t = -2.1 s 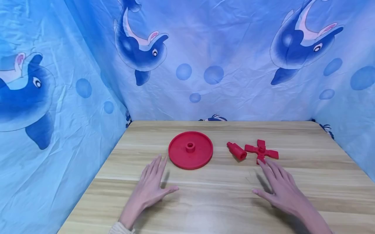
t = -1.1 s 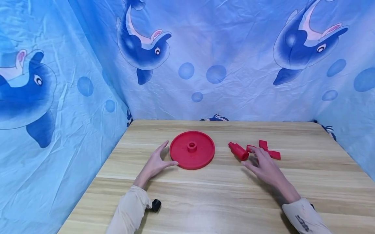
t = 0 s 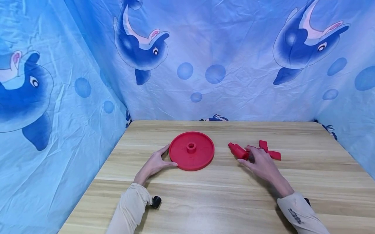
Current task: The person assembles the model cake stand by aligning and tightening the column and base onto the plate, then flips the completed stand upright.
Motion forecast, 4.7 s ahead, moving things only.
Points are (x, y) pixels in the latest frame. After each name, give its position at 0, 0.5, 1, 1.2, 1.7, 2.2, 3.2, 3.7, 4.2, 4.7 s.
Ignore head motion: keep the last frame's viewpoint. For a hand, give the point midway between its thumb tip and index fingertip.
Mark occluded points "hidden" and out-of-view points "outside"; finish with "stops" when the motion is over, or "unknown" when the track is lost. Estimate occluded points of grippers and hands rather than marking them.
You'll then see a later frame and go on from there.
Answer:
red cylindrical column: (238, 151) (238, 151) (239, 150) (239, 149) (238, 147) (232, 146) (218, 145) (214, 144) (210, 143) (205, 143)
right hand: (241, 156) (241, 155) (242, 155) (243, 154) (243, 151) (237, 149) (221, 146) (216, 146) (212, 145) (206, 145)

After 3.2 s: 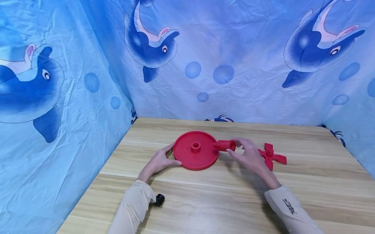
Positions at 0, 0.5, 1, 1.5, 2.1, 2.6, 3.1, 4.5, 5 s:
red cylindrical column: (224, 146) (220, 145) (216, 144) (211, 144) (205, 143) (201, 142) (198, 141) (195, 139) (195, 139)
right hand: (227, 147) (222, 147) (218, 145) (212, 145) (206, 143) (203, 140) (198, 137) (192, 134) (192, 133)

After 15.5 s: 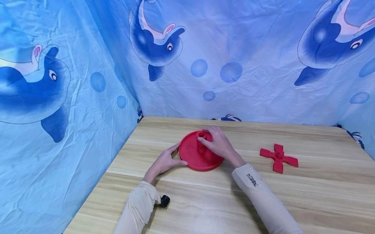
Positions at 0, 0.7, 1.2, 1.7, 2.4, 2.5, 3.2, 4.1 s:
right hand: (197, 135) (197, 135) (197, 136) (197, 136) (197, 137) (197, 137) (206, 138) (241, 142)

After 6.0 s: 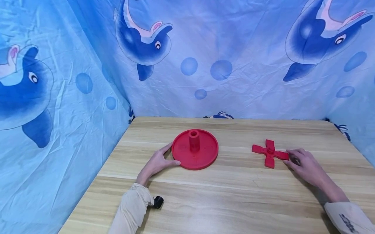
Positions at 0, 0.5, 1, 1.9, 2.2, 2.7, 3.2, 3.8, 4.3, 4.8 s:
red cross-shaped base: (270, 153) (270, 153) (269, 153) (266, 151) (264, 146) (255, 142) (243, 139) (231, 136) (223, 136) (218, 137)
right hand: (285, 158) (285, 159) (282, 157) (280, 155) (279, 151) (269, 147) (258, 144) (244, 140) (236, 138) (231, 138)

